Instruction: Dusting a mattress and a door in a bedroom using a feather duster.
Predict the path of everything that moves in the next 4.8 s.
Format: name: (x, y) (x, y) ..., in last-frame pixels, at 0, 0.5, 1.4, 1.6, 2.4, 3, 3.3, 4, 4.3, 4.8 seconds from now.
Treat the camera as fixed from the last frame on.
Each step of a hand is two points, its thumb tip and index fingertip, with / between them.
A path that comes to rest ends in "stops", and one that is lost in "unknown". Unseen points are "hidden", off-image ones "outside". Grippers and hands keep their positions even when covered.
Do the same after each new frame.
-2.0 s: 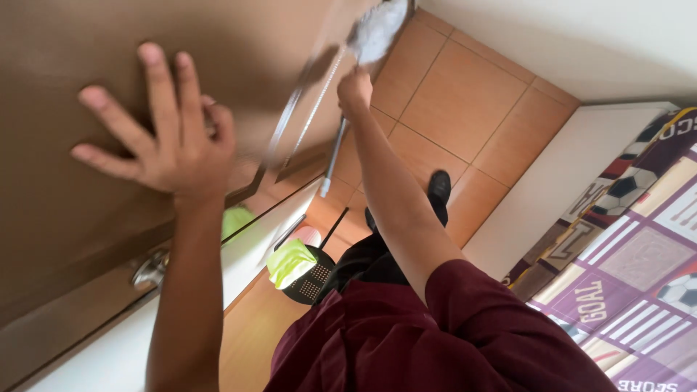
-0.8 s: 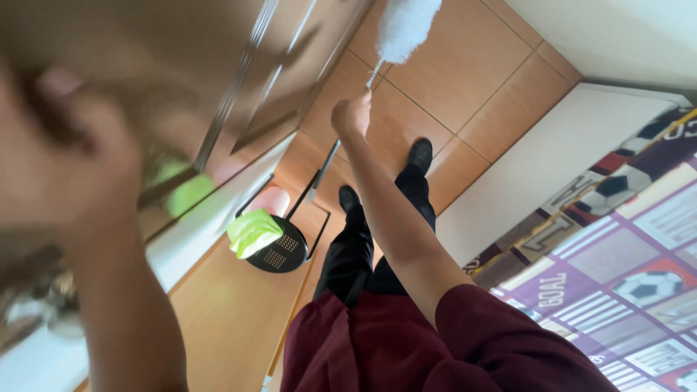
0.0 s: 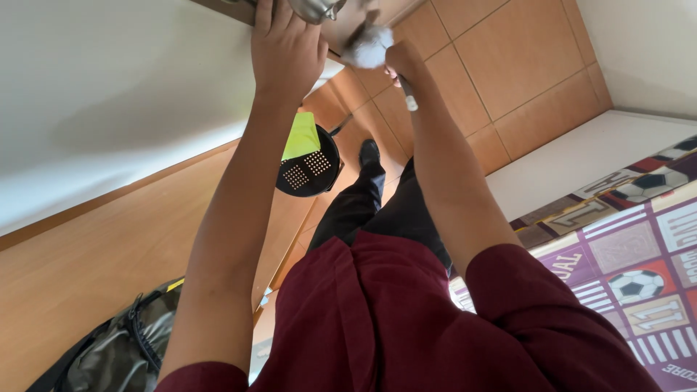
white feather duster: (381, 54) (356, 67) (460, 29) (435, 34) (342, 78) (431, 152) (436, 98) outside outside outside
left hand: (315, 31)/(313, 12) (313, 33)/(306, 3) (283, 58)/(291, 17) (305, 54)/outside (252, 127)/(248, 107) (409, 124)/(419, 120) (386, 101)/(385, 84) (356, 44)/(347, 32) (400, 98)/(389, 93) (425, 45)/(414, 45)
right hand: (374, 78)/(379, 80) (369, 77)/(368, 83) outside outside (341, 92)/(348, 84) (501, 210)/(496, 183) unknown

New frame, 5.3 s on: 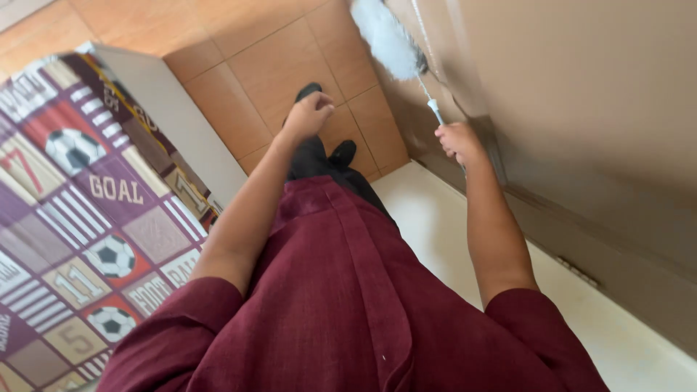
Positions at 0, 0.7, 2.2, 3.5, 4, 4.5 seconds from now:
white feather duster: (416, 72) (389, 79) (410, 77) (416, 182) (391, 164) (402, 160)
left hand: (329, 106)/(327, 100) (305, 126)/(303, 122) (323, 124)/(320, 119) (341, 146)/(352, 126) outside outside
right hand: (442, 124)/(439, 137) (415, 96)/(413, 100) (455, 144)/(452, 146) (435, 241)/(442, 244) (406, 257)/(403, 252) (337, 168)/(326, 163)

